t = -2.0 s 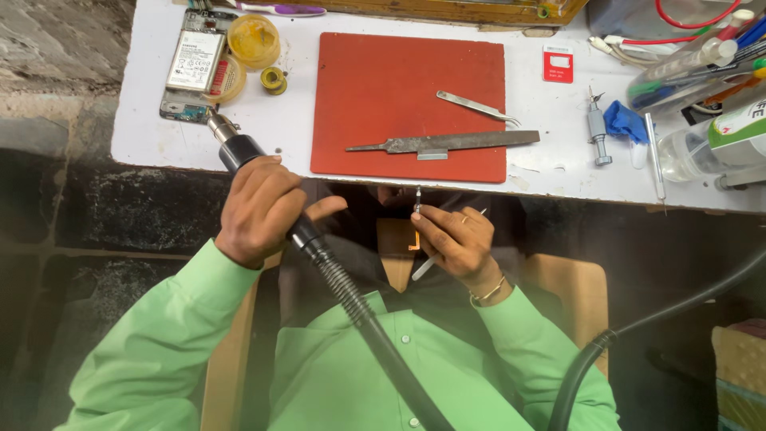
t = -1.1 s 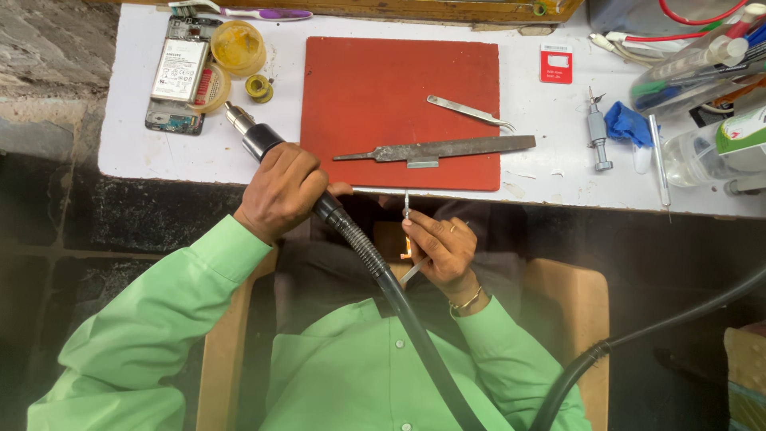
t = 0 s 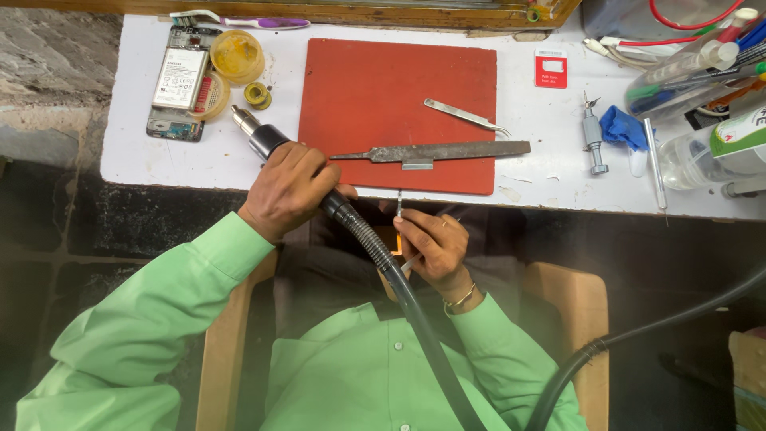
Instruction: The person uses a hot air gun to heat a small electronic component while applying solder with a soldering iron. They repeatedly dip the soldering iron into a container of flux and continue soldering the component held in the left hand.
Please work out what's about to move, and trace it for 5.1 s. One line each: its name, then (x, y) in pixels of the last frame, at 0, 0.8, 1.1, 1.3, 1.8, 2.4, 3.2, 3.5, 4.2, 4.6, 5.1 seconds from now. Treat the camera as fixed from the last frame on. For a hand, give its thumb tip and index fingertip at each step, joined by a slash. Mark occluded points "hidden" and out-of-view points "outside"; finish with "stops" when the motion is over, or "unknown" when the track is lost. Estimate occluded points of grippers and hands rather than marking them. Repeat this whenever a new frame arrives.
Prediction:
black hot air gun with hose: (285, 159) (295, 162) (297, 161) (298, 165) (281, 184) (92, 241) (117, 322) (303, 261) (407, 222) (400, 219) (384, 214)
small orange flex cable: (399, 229) (408, 220) (411, 220) (411, 217) (417, 213) stops
long straight metal tweezers: (416, 257) (439, 241) (443, 242) (419, 249) (437, 257) (469, 287) (547, 269) (527, 204) (568, 277) (543, 269) (295, 38)
left hand: (351, 185)/(331, 173) (340, 179)/(353, 166) (345, 181)/(356, 168) (346, 184)/(354, 174) (336, 201)/(337, 192) (160, 295)/(127, 260) (122, 329)/(119, 303) (347, 245)/(334, 244) (414, 226)/(406, 203) (409, 220)/(402, 209) (403, 207)/(393, 205)
right hand: (399, 228)/(397, 219) (402, 226)/(402, 217) (401, 232)/(404, 222) (409, 220)/(408, 208) (435, 217)/(433, 203) (448, 290)/(441, 286) (556, 247)/(540, 245) (561, 169)/(541, 166) (594, 283)/(562, 262) (536, 263)/(537, 247) (275, 48)/(271, 37)

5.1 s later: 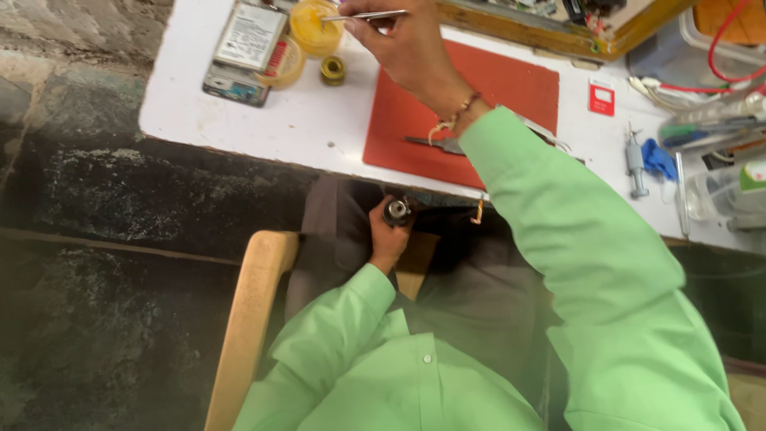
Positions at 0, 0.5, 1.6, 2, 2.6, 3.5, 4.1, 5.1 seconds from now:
black hot air gun with hose: (397, 212) (411, 216) (425, 230) (409, 219) (410, 221) (411, 222) (432, 223) (434, 224)
long straight metal tweezers: (365, 16) outside (564, 246) (524, 260) (525, 263) (519, 263) (555, 286) (539, 291)
left hand: (417, 207)/(407, 204) (424, 213)/(415, 206) (427, 230)/(419, 213) (421, 219)/(413, 217) (425, 220)/(414, 214) (423, 221)/(416, 219) (441, 229)/(430, 211) (440, 228)/(431, 213)
right hand: (342, 21)/(340, 9) (332, 9)/(329, 1) (546, 235)/(557, 226) (504, 253)/(513, 247) (505, 255)/(515, 249) (502, 258)/(510, 251) (546, 283)/(555, 275) (524, 286)/(538, 279)

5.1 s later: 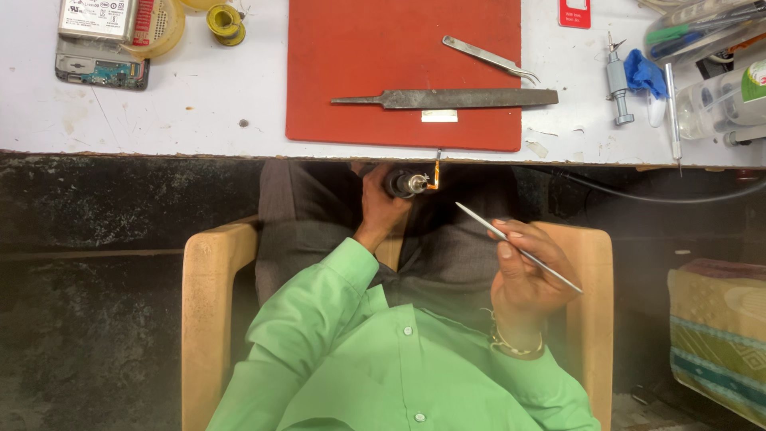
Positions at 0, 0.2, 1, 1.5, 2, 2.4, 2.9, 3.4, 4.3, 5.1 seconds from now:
long straight metal tweezers: (518, 247) (505, 252) (498, 252) (482, 253) (485, 253) (483, 245) (494, 251) (497, 255) stops
right hand: (502, 243)/(515, 234) (486, 244)/(498, 236) (480, 244)/(494, 237) (464, 239)/(474, 238) (466, 237)/(476, 237) (464, 233)/(475, 230) (476, 237)/(488, 235) (479, 240)/(489, 237) stops

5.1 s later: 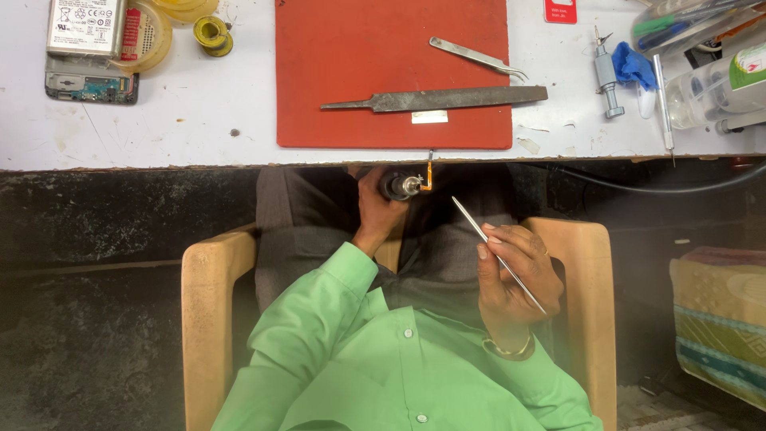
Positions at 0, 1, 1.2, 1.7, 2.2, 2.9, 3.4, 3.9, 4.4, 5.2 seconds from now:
long straight metal tweezers: (499, 255) (491, 256) (491, 255) (478, 251) (464, 251) (464, 248) (466, 250) (465, 250) (464, 248) (474, 253)
right hand: (480, 242)/(491, 241) (472, 243)/(483, 242) (473, 242)/(484, 241) (458, 241)/(470, 238) (445, 238)/(456, 235) (444, 235)/(455, 232) (450, 238)/(460, 234) (448, 237)/(458, 234) (446, 234)/(455, 233) (455, 239)/(467, 238)

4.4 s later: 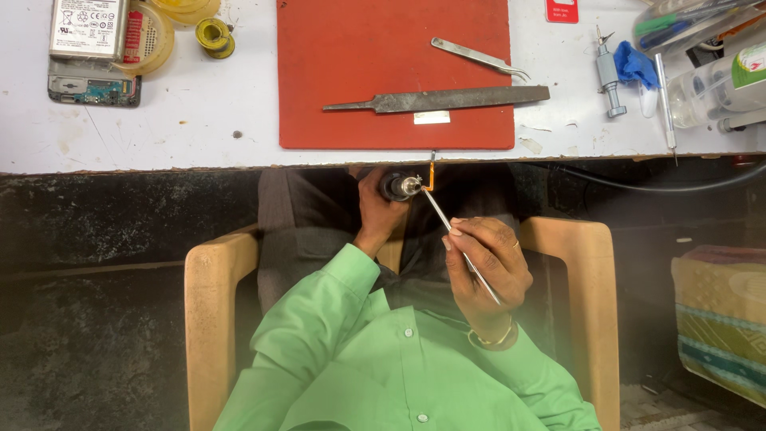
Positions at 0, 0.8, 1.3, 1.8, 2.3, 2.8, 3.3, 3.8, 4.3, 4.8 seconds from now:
long straight metal tweezers: (462, 247) (472, 251) (487, 252) (484, 252) (471, 247) (463, 244) (461, 243) (461, 244) (486, 236) (502, 208)
right hand: (444, 233)/(453, 232) (453, 237)/(465, 236) (470, 240)/(480, 238) (467, 239)/(478, 238) (454, 236)/(464, 233) (445, 233)/(456, 229) (443, 233)/(454, 229) (442, 232)/(453, 228) (468, 231)/(480, 221) (506, 211)/(505, 198)

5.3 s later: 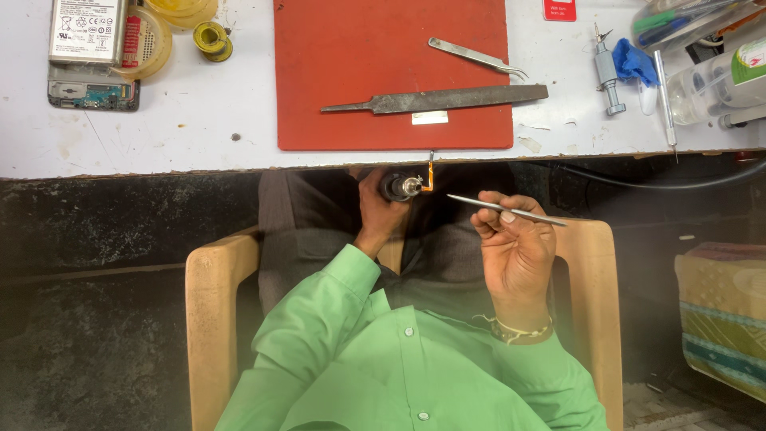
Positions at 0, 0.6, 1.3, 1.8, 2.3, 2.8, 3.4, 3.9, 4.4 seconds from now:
long straight metal tweezers: (506, 210) (517, 219) (501, 217) (517, 183) (508, 195) (500, 205) stops
right hand: (507, 215)/(508, 202) (514, 218)/(513, 201) (490, 220)/(500, 206) (504, 185)/(526, 172) (488, 198)/(503, 185) (474, 202)/(488, 194) stops

